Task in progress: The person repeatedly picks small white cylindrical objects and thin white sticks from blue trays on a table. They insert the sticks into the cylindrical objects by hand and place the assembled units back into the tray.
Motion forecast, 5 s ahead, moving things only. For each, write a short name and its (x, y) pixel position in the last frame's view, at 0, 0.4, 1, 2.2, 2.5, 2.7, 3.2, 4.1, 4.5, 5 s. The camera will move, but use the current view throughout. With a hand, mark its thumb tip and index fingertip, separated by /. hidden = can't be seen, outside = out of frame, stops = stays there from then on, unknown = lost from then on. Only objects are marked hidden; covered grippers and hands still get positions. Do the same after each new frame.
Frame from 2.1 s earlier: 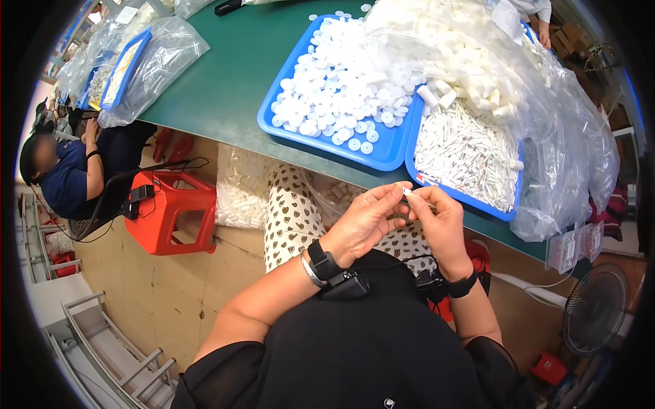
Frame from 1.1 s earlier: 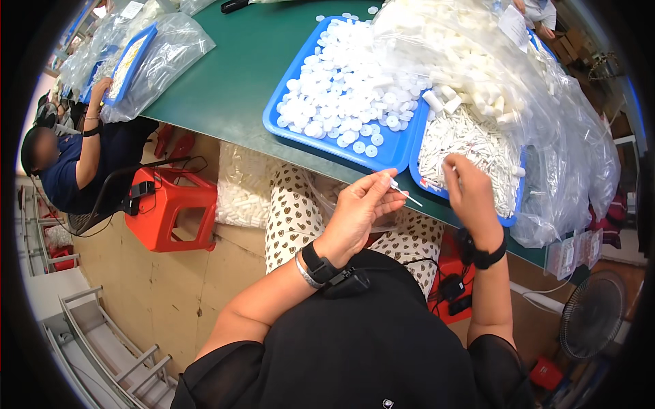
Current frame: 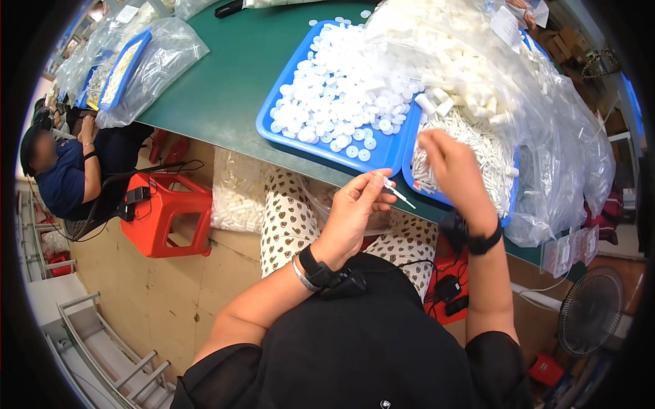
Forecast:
thin white stick with round cap: (399, 195) (391, 197) (401, 213) (402, 197) (400, 196) hidden hidden hidden hidden hidden
white foam cylinder: (426, 103) (426, 111) (403, 205) (388, 193) (386, 194) (390, 197) (390, 214) (382, 213) stops
left hand: (378, 176)/(390, 173) (371, 175)/(386, 176) (387, 188)/(400, 191) (379, 180)/(394, 188) (379, 182)/(386, 185) (384, 188)/(390, 188) (400, 219)/(412, 196) (377, 195)/(395, 181) (376, 195)/(394, 181) (370, 193)/(391, 178)
right hand: (422, 143)/(423, 140) (427, 121)/(432, 117) (409, 209)/(401, 206) (422, 201)/(424, 183) (419, 207)/(421, 187) (407, 213)/(409, 194) (399, 222)/(396, 209) (382, 217)/(384, 207) stops

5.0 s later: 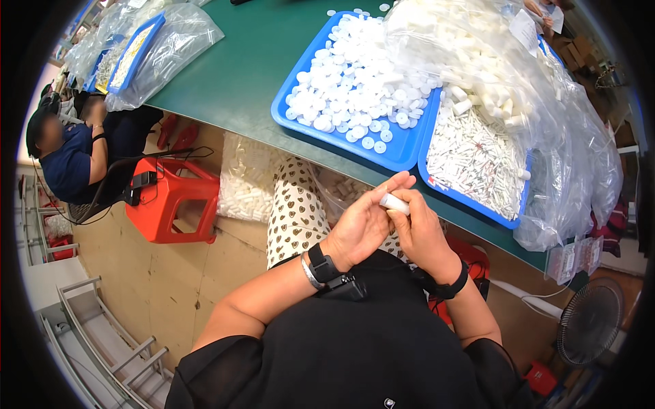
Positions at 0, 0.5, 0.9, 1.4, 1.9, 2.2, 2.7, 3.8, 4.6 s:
white foam cylinder: (395, 203) (398, 196) (396, 200) (390, 200) (379, 212) hidden hidden hidden hidden
left hand: (383, 186)/(404, 172) (379, 178)/(407, 172) (374, 174)/(404, 173) (383, 184)/(409, 183) (345, 168)/(355, 163) (377, 154)/(380, 144) (386, 142)/(382, 132) (389, 163)/(409, 174) (401, 176)/(416, 180)
right hand: (391, 208)/(395, 197) (394, 200)/(396, 193) (408, 190)/(387, 205) (388, 205)/(386, 208) (391, 216)/(399, 198) (469, 161)/(478, 159) (470, 161)/(476, 166) (432, 194)/(435, 191) (424, 199)/(428, 196)

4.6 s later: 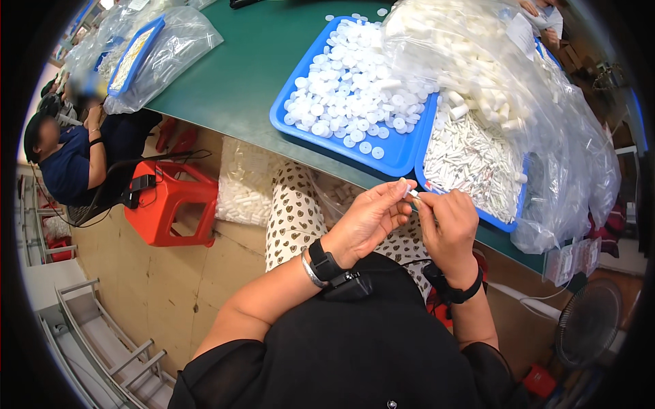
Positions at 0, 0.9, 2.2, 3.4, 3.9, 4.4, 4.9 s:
translucent round plastic cap: (406, 190) (400, 185) (387, 170) (408, 184) (395, 177) (397, 179) (409, 202)
thin white stick: (413, 194) (409, 205) (405, 182) (415, 188) (412, 185) (408, 198) (411, 221)
left hand: (398, 181)/(413, 185) (392, 176)/(405, 177) (378, 164)/(389, 157) (403, 183)/(414, 173) (391, 176)/(402, 169) (389, 172)/(405, 169) (407, 196)/(414, 196)
right hand: (421, 204)/(424, 200) (456, 163)/(459, 165) (430, 195)/(433, 189) (418, 196)/(415, 195) (446, 142)/(442, 137) (458, 146)/(455, 127) (421, 211)/(406, 209)

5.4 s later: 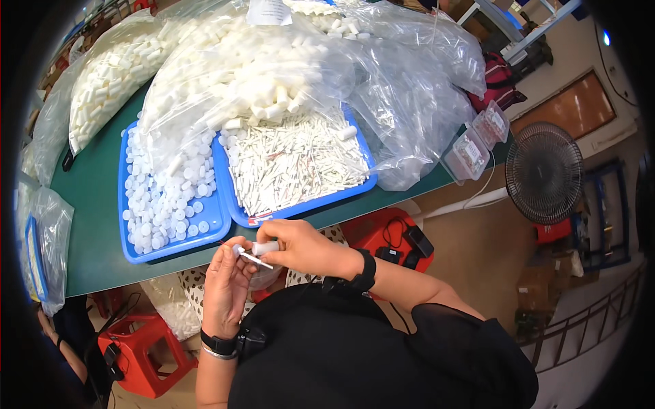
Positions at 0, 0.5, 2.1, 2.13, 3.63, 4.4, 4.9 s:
thin white stick: (255, 260) hidden (274, 251) (271, 251) hidden hidden hidden
white foam cylinder: (266, 247) (250, 255) (259, 252) (256, 252) (251, 248) (255, 251) (248, 255)
left hand: (227, 247)/(242, 239) (229, 252)/(237, 239) (245, 242)/(254, 237) (244, 241)/(253, 238) (249, 248)/(250, 237) (237, 245)/(255, 222) (227, 245)/(246, 229)
right hand: (262, 259)/(264, 246) (254, 248)/(257, 250) (271, 210)/(261, 199) (264, 221)/(256, 210) (268, 253)/(265, 239) (255, 257)/(253, 245) (249, 262)/(243, 247)

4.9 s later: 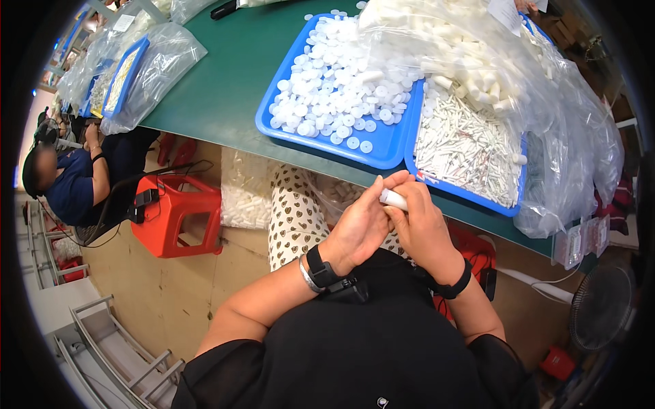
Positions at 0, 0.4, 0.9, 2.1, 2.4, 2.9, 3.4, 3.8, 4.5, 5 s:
white foam cylinder: (394, 199) (394, 200) (384, 196) (365, 214) hidden hidden hidden hidden hidden hidden
translucent round plastic cap: hidden hidden hidden hidden hidden hidden hidden (395, 179) (399, 185) (405, 190)
thin white stick: hidden hidden hidden hidden hidden hidden (464, 152) (417, 195) (417, 194) (411, 193)
left hand: (381, 178)/(405, 176) (378, 178)/(406, 176) (367, 180)/(395, 176) (355, 198)/(378, 204) (347, 196)/(361, 203) (368, 148)/(368, 137) (378, 142)/(377, 131) (384, 170)/(403, 177) (392, 180)/(405, 181) (397, 189)/(412, 191)
right hand: (391, 207)/(397, 190) (387, 206)/(394, 195) (389, 200)/(379, 204) (366, 213)/(364, 214) (385, 219)/(387, 210) (484, 169)/(484, 161) (467, 163)/(470, 157) (425, 203)/(427, 200) (426, 202)/(428, 200) (417, 201)/(418, 197)

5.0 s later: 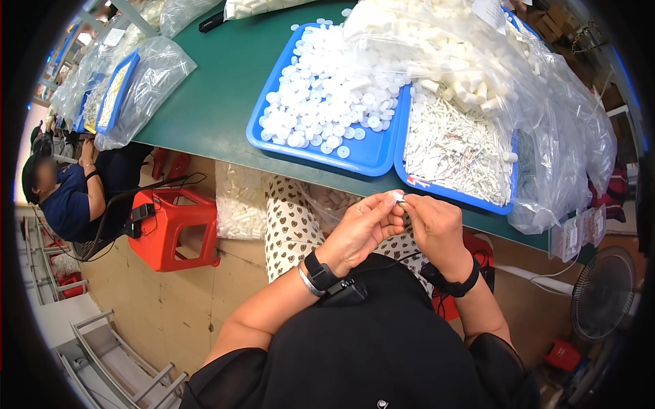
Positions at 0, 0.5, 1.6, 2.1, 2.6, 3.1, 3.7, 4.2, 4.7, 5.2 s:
translucent round plastic cap: (396, 195) (390, 190) (402, 188) (387, 189) (382, 182) (396, 195) (400, 205) (383, 205) (372, 198) hidden
thin white stick: (402, 198) (403, 204) (408, 192) (402, 202) (399, 197) (411, 209) (413, 218) (415, 226) hidden hidden
white foam cylinder: hidden hidden hidden (489, 94) (462, 129) (417, 209) (408, 214) (403, 217) (393, 200) (392, 217)
left hand: (388, 195)/(404, 196) (379, 184)/(392, 188) (395, 190)/(404, 175) (378, 181)/(393, 179) (374, 177)/(390, 171) (388, 189)/(403, 188) (403, 213)/(409, 194) (396, 200)/(407, 206) (386, 192)/(393, 191) (404, 223)/(415, 196)
right hand: (409, 205)/(410, 201) (443, 177)/(441, 176) (415, 198)/(411, 198) (484, 99)/(484, 89) (462, 139)/(459, 119) (413, 214)/(414, 203) (419, 212)/(416, 211) (491, 160)/(496, 146) (412, 218)/(413, 195) (400, 222)/(396, 210)

